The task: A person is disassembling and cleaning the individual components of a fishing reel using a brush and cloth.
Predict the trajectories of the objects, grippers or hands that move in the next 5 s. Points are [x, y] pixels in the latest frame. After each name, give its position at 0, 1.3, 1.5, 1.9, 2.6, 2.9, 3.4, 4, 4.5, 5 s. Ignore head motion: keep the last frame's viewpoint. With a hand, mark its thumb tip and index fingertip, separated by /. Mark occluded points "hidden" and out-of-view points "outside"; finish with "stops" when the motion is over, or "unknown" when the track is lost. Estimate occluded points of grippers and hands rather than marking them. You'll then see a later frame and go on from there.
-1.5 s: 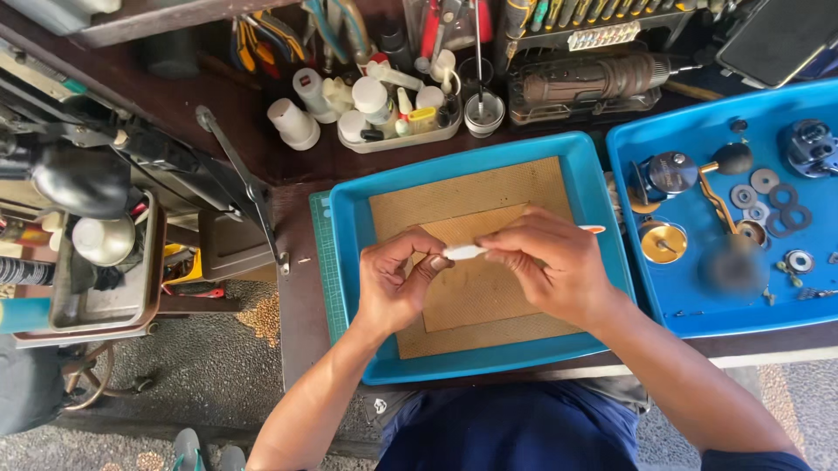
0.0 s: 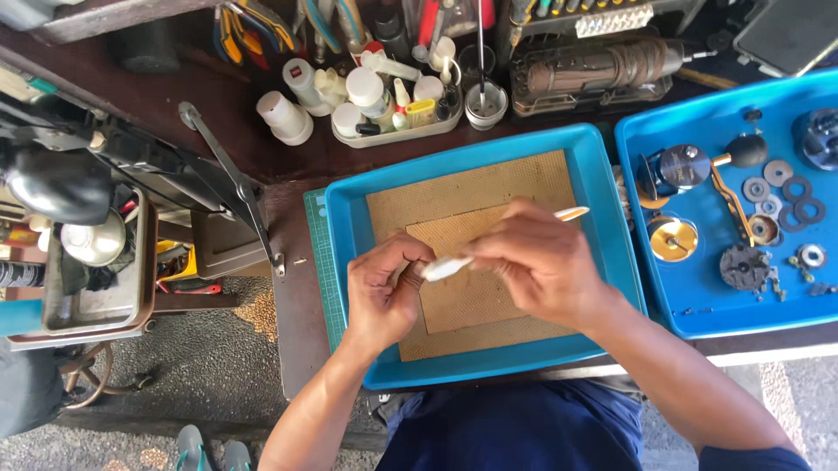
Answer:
white and orange toothbrush: [504, 243] [495, 236] [494, 242] [518, 224] [500, 227] [518, 213] [519, 217] [506, 240] [583, 232] outside
tiny metal reel screw: hidden hidden hidden [425, 257] [420, 257] [423, 257] [428, 262] [445, 260] [460, 258] [687, 286]
left hand: [425, 256]/[433, 271] [427, 248]/[434, 266] [426, 250]/[430, 263] [425, 251]/[427, 262] [422, 248]/[421, 255] [421, 251]/[421, 258] [427, 255]/[427, 264] [432, 257]/[434, 266] [456, 255]/[463, 267] [682, 285]/[685, 280]
right hand: [466, 251]/[460, 261] [463, 242]/[461, 247] [464, 245]/[461, 255] [488, 224]/[494, 229] [471, 232]/[478, 244] [484, 213]/[491, 234] [485, 219]/[491, 232] [473, 245]/[481, 260] [545, 236]/[554, 240] outside

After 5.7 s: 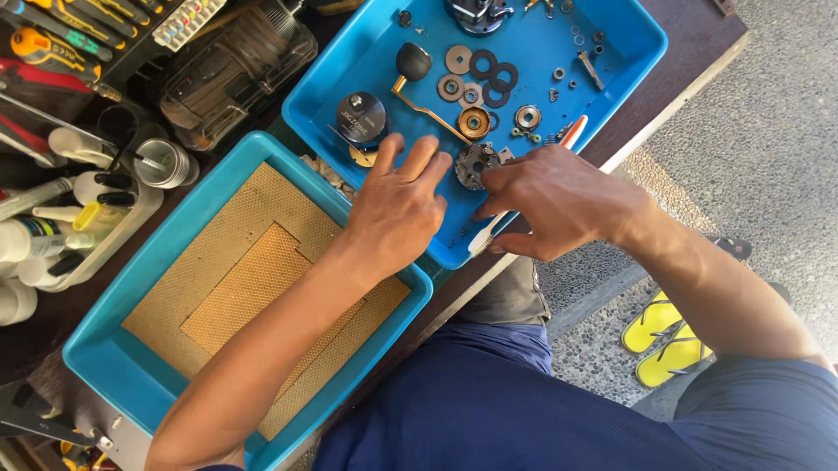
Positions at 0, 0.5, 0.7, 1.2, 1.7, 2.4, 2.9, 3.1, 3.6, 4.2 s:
white and orange toothbrush: [528, 186] [520, 185] [527, 179] [538, 159] [516, 198] [446, 206] [233, 308] [192, 333] [143, 355] [147, 369]
tiny metal reel screw: hidden hidden hidden hidden [432, 190] [368, 206] [196, 332] [145, 384] [141, 412] [130, 432]
left hand: [437, 196]/[428, 207] [461, 222]/[455, 225] [474, 227]/[468, 227] [484, 216]/[478, 212] [423, 191]/[422, 186] [371, 210]/[366, 193] [200, 331]/[200, 334] [151, 377]/[158, 378] [140, 418]/[157, 420] [119, 431]/[144, 428]
right hand: [487, 248]/[482, 225] [489, 250]/[464, 217] [495, 236]/[468, 206] [499, 194]/[487, 172] [447, 193]/[443, 195] [368, 213]/[370, 204] [210, 386]/[164, 302] [160, 341]/[159, 339] [112, 381]/[132, 388] [123, 395]/[134, 403]

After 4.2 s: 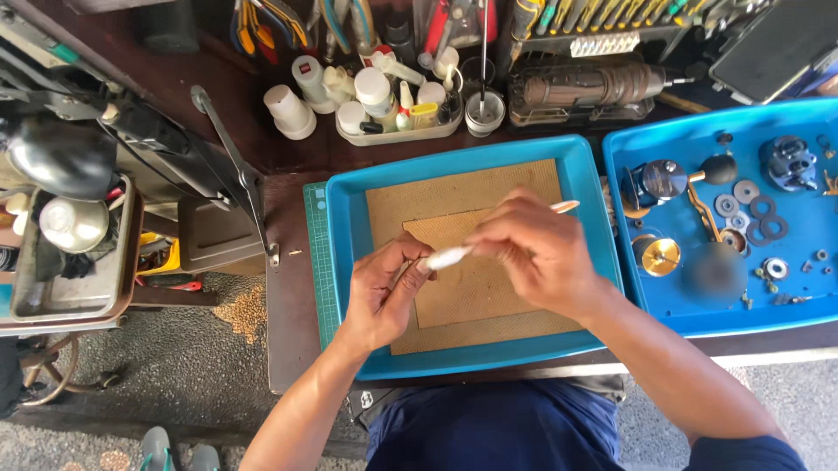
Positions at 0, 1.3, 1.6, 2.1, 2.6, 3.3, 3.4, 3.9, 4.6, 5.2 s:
white and orange toothbrush: [501, 234] [521, 228] [521, 224] [530, 218] [530, 209] [527, 220] [516, 225] [511, 236] [535, 219] [512, 242]
tiny metal reel screw: [427, 266] [441, 268] [447, 270] [453, 258] [457, 255] hidden hidden hidden [445, 249] [454, 254]
left hand: [425, 259]/[434, 271] [431, 260]/[447, 277] [434, 263]/[450, 283] [440, 256]/[455, 279] [446, 251]/[458, 277] [445, 257]/[453, 278] [448, 261]/[455, 278] [435, 251]/[448, 273] [435, 251]/[448, 258] [435, 256]/[439, 258]
right hand: [470, 238]/[465, 249] [484, 237]/[479, 249] [487, 232]/[482, 245] [493, 231]/[489, 239] [495, 220]/[485, 229] [501, 237]/[490, 236] [489, 237]/[480, 240] [477, 246]/[473, 252] [489, 222]/[488, 232] [472, 256]/[477, 264]

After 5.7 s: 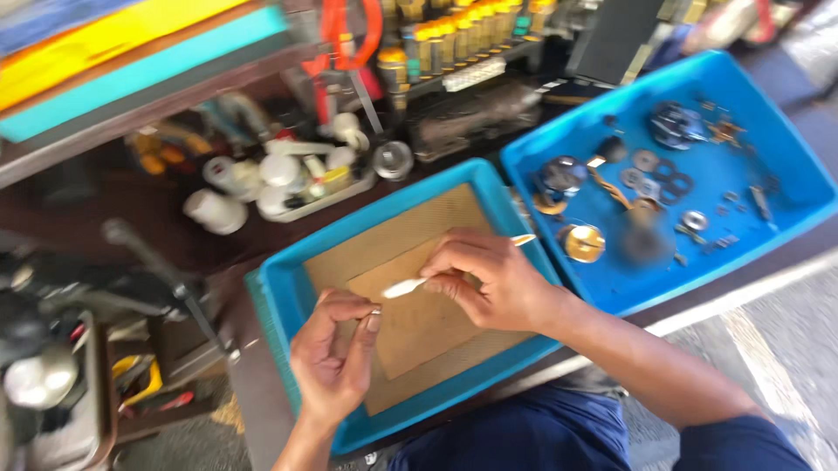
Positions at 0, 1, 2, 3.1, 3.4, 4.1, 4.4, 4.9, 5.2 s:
white and orange toothbrush: [460, 266] [707, 314] [780, 256] [727, 216] [650, 196] [567, 219] [673, 158] outside outside
small metal ring part: hidden hidden hidden hidden hidden hidden [508, 196] [578, 160] [627, 148]
left hand: [373, 316]/[375, 313] [645, 261]/[620, 268] [626, 241]/[625, 228] [514, 201]/[500, 196] [512, 200]/[501, 199] [518, 201]/[522, 194] [505, 192]/[511, 187] [569, 146]/[569, 157] [619, 138]/[617, 148]
right hand: [427, 279]/[427, 280] [649, 297]/[652, 299] [711, 247]/[716, 242] [662, 212]/[675, 207] [588, 197]/[599, 192] [513, 228]/[530, 223] [660, 124]/[625, 145] outside outside

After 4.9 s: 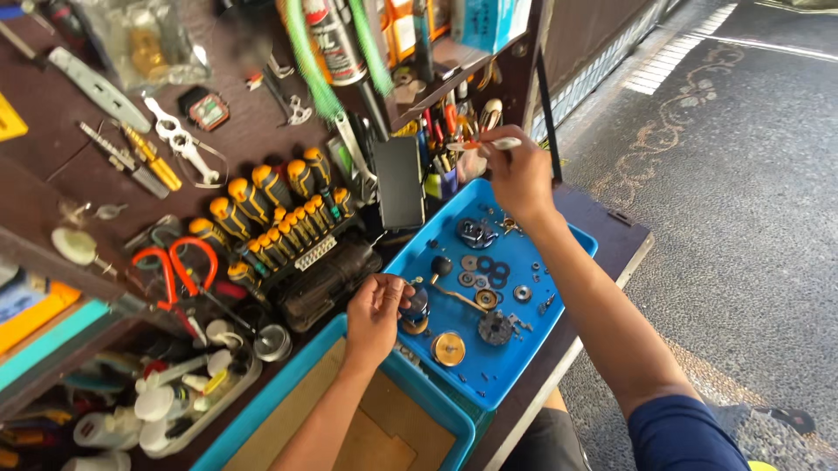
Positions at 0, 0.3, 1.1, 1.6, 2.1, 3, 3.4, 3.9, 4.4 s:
white and orange toothbrush: [484, 144] [456, 125] hidden hidden hidden hidden hidden hidden hidden
small metal ring part: [409, 288] [436, 268] [406, 255] [415, 271] [375, 320] [304, 423] [286, 431] [287, 427] [278, 432]
small white cloth scrap: hidden hidden hidden hidden hidden [378, 335] [366, 321] [295, 417] [308, 397]
left hand: [397, 281]/[402, 288] [426, 264]/[430, 269] [406, 260]/[401, 258] [408, 270]/[401, 262] [370, 320]/[372, 309] [289, 411]/[286, 401] [271, 424]/[268, 415] [293, 423]/[288, 416] [273, 443]/[273, 441]
right hand: [479, 147]/[478, 139] [447, 124]/[453, 130] [432, 152]/[435, 155] [423, 252]/[416, 237] [403, 332]/[397, 332] [368, 317]/[365, 317] [370, 320]/[367, 319] [301, 427]/[286, 428] [304, 387]/[296, 400]

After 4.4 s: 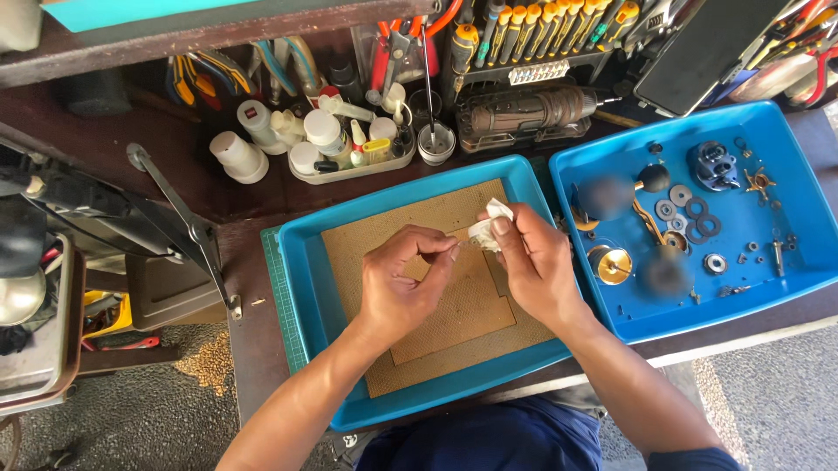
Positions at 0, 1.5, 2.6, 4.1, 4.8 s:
small metal ring part: [461, 242] [438, 230] [434, 223] [444, 236] [451, 235]
small white cloth scrap: [490, 226] [445, 229] [441, 212] [452, 232] [460, 240]
left hand: [449, 248]/[454, 247] [431, 229]/[434, 220] [427, 228]/[434, 213] [439, 243]/[439, 237] [445, 241]/[446, 254]
right hand: [502, 217]/[481, 222] [450, 235]/[443, 248] [453, 217]/[448, 209] [460, 231]/[452, 222] [465, 224]/[453, 228]

